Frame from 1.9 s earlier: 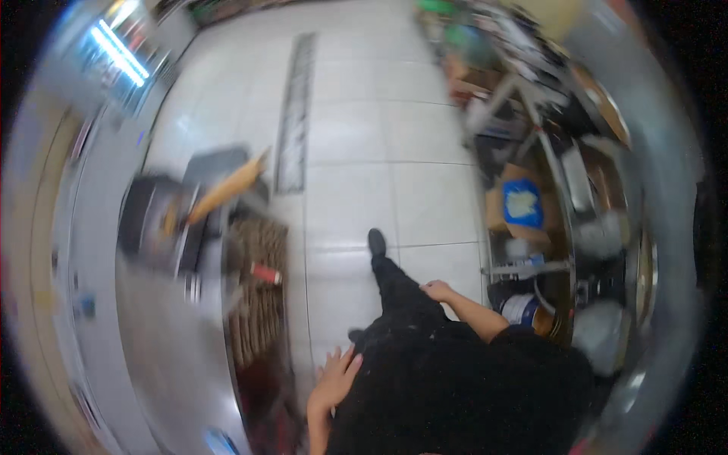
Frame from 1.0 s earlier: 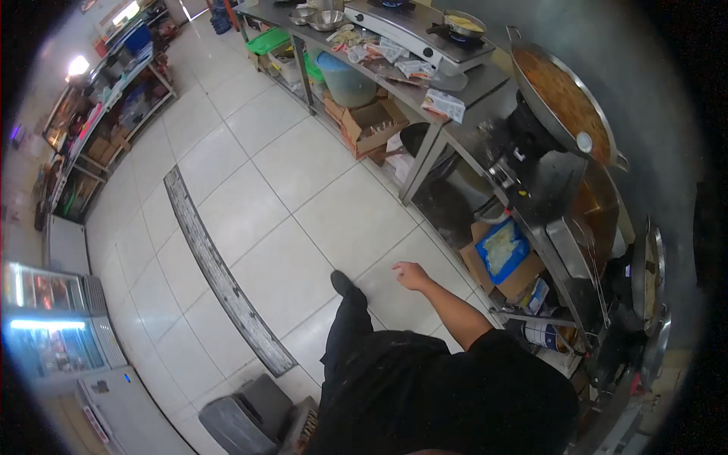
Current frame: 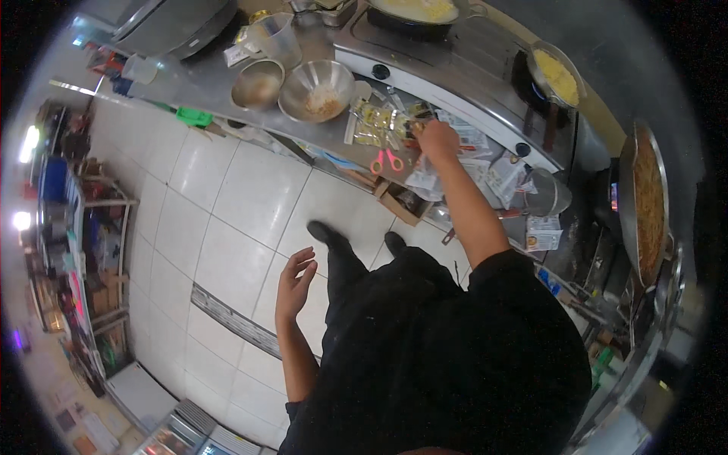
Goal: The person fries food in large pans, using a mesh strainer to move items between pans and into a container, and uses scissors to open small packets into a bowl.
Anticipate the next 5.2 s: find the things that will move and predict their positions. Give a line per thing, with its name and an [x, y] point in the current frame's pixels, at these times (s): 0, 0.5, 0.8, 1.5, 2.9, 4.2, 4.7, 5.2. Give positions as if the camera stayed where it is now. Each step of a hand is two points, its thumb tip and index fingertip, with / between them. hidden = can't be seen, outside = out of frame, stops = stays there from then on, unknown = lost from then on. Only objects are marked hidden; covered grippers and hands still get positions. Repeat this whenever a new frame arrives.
pink-handled scissors: [386, 156] [386, 156] [386, 156] [389, 161] [381, 124] [342, 155] [342, 146] [348, 141]
black and orange sauce sachet: [416, 126] [388, 132] [319, 163] [335, 126] [364, 101] [361, 101] [361, 105] [367, 126]
clear seasoning oil sachet: hidden hidden [307, 156] hidden [344, 92] [334, 95] [334, 96] [345, 114]
left hand: [317, 262]/[313, 248] [310, 147]/[320, 138] [327, 144]/[326, 151] [329, 113]/[336, 115] [344, 102]/[354, 102] [331, 119]/[354, 98] [333, 122]/[356, 110] [340, 138]/[350, 134]
right hand: [418, 128]/[430, 131] [394, 132]/[395, 128] [330, 155]/[343, 143] [383, 172]/[394, 173] [361, 126]/[378, 137] [314, 165]/[337, 187] [314, 155]/[332, 177] [326, 139]/[329, 155]

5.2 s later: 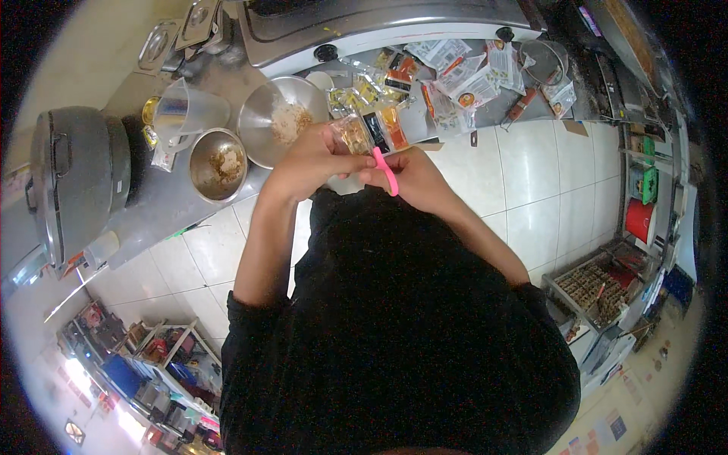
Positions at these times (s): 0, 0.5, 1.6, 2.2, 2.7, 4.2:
pink-handled scissors: [379, 159] [420, 132] [426, 155] [413, 157] [405, 154] [397, 135]
black and orange sauce sachet: [384, 130] [388, 135] [373, 113] [375, 110] [368, 112] [361, 115]
left hand: [373, 165]/[373, 149] [381, 152]/[380, 130] [378, 111]/[382, 112] [387, 120]/[380, 105] [379, 121]/[381, 107] [357, 114]/[368, 116]
right hand: [360, 177]/[369, 183] [395, 137]/[409, 125] [403, 166]/[419, 160] [400, 181]/[428, 183] [387, 175]/[419, 181] [374, 141]/[383, 133]

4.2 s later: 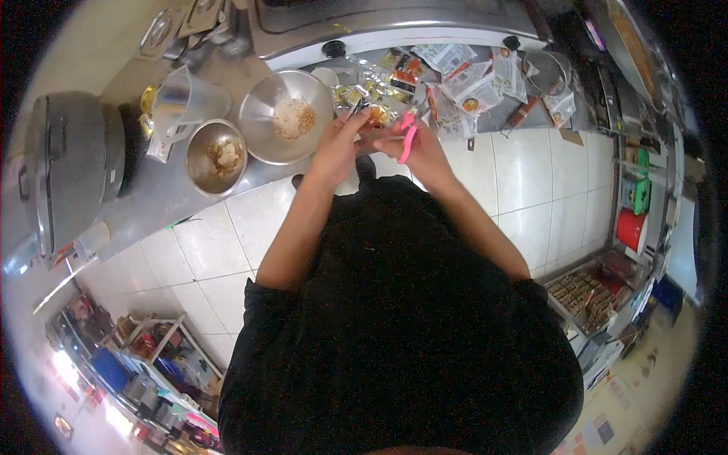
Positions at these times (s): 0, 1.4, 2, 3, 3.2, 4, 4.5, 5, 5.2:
pink-handled scissors: [403, 136] [309, 120] [282, 125] [299, 115] [296, 116] [391, 115] [390, 133] [402, 119] [397, 145]
black and orange sauce sachet: [369, 114] [267, 113] [267, 122] [275, 122] [274, 121] [358, 85] stops
clear seasoning oil sachet: hidden hidden hidden hidden hidden hidden [354, 126] [342, 118] [333, 104]
left hand: [364, 113]/[375, 116] [282, 126]/[290, 127] [283, 124]/[290, 125] [266, 162]/[284, 166] [261, 171]/[280, 175] [306, 175]/[321, 178] [352, 119]/[358, 117] [351, 115]/[358, 113] [350, 114]/[351, 103]
right hand: [380, 140]/[389, 133] [288, 124]/[311, 105] [294, 133]/[294, 103] [298, 122]/[307, 98] [303, 123]/[313, 102] [386, 123]/[406, 110] [358, 135]/[387, 116] [365, 122]/[398, 99] [372, 168]/[404, 150]

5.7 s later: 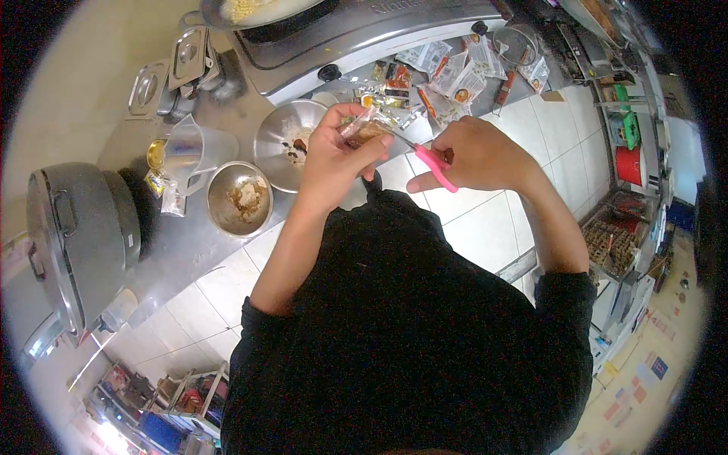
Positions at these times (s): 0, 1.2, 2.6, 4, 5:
pink-handled scissors: [421, 154] [424, 150] [410, 141] [304, 144] [300, 142]
clear seasoning oil sachet: [363, 130] [371, 130] [343, 143] [297, 150] [301, 152]
left hand: [388, 139]/[366, 113] [362, 116]/[361, 113] [341, 127]/[343, 126] [300, 152]/[299, 139] [243, 206]/[241, 189]
right hand: [416, 191]/[463, 170] [419, 186]/[469, 171] [390, 159]/[403, 163] [310, 147]/[309, 129] [314, 142]/[307, 124]

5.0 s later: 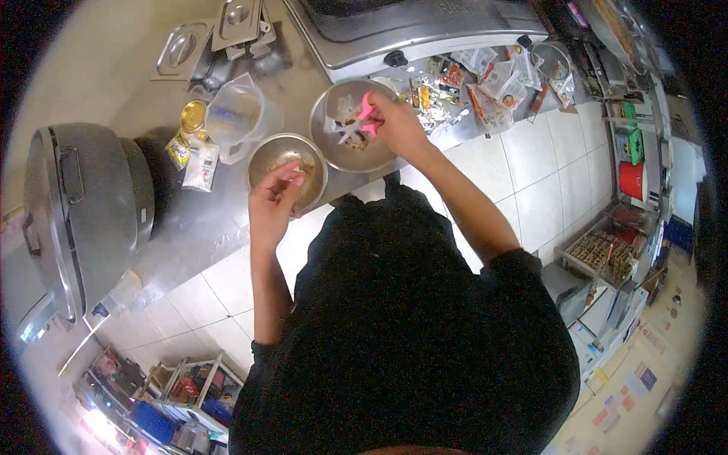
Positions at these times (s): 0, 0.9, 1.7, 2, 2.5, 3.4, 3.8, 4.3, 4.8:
pink-handled scissors: [359, 121] [448, 78] [470, 155] [456, 163] [449, 174] [448, 175] [440, 166] [439, 161] [441, 155]
black and orange sauce sachet: [449, 75] [452, 66] [445, 89] [455, 106] [442, 114] [453, 123] [456, 121] [456, 127] [453, 137]
clear seasoning oil sachet: hidden [436, 63] [422, 89] [426, 107] [411, 119] [416, 124] [418, 123] [417, 126] [418, 129]
left hand: [299, 180]/[296, 162] [400, 170]/[398, 151] [443, 102]/[434, 88] [443, 129]/[434, 104] [431, 141]/[426, 121] [435, 154]/[432, 139] [440, 151]/[437, 139] [436, 154]/[434, 145] [436, 157]/[436, 151]
right hand: [374, 122]/[369, 103] [453, 88]/[463, 72] [459, 165]/[459, 169] [447, 180]/[458, 193] [438, 196]/[465, 207] [436, 196]/[455, 203] [425, 185]/[420, 182] [423, 174]/[417, 177] [429, 159]/[426, 177]

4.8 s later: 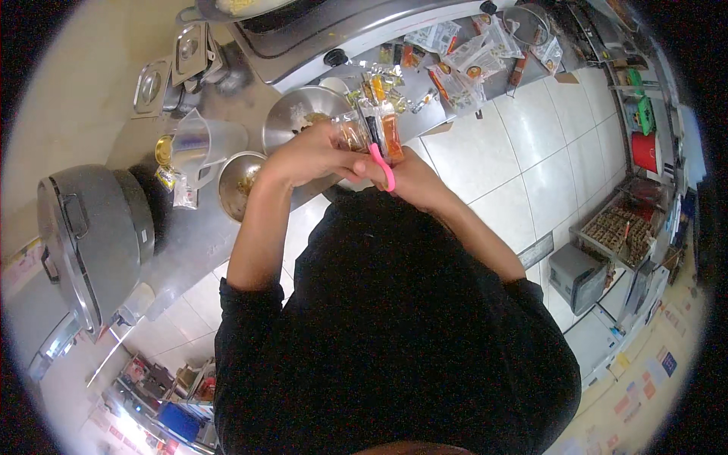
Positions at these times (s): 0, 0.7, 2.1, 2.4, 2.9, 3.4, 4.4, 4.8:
pink-handled scissors: [377, 156] [446, 118] [425, 129] [423, 131] [421, 131] [417, 129] [410, 132] [400, 124]
black and orange sauce sachet: [383, 135] [416, 116] [407, 102] stops
clear seasoning oil sachet: [349, 133] [368, 126] [371, 106] [369, 108] [365, 108] [365, 107] [367, 115] [366, 115]
left hand: [369, 160]/[375, 151] [388, 142]/[390, 128] [390, 117]/[374, 93] [387, 120]/[370, 90] [385, 123]/[372, 91] [380, 112]/[369, 95] [360, 95]/[368, 101] [363, 94]/[369, 100]
right hand: [357, 165]/[368, 180] [414, 117]/[427, 105] [420, 162]/[466, 147] [419, 165]/[465, 151] [414, 163]/[456, 155] [408, 159]/[454, 153] [396, 159]/[445, 154] [385, 147]/[429, 149]

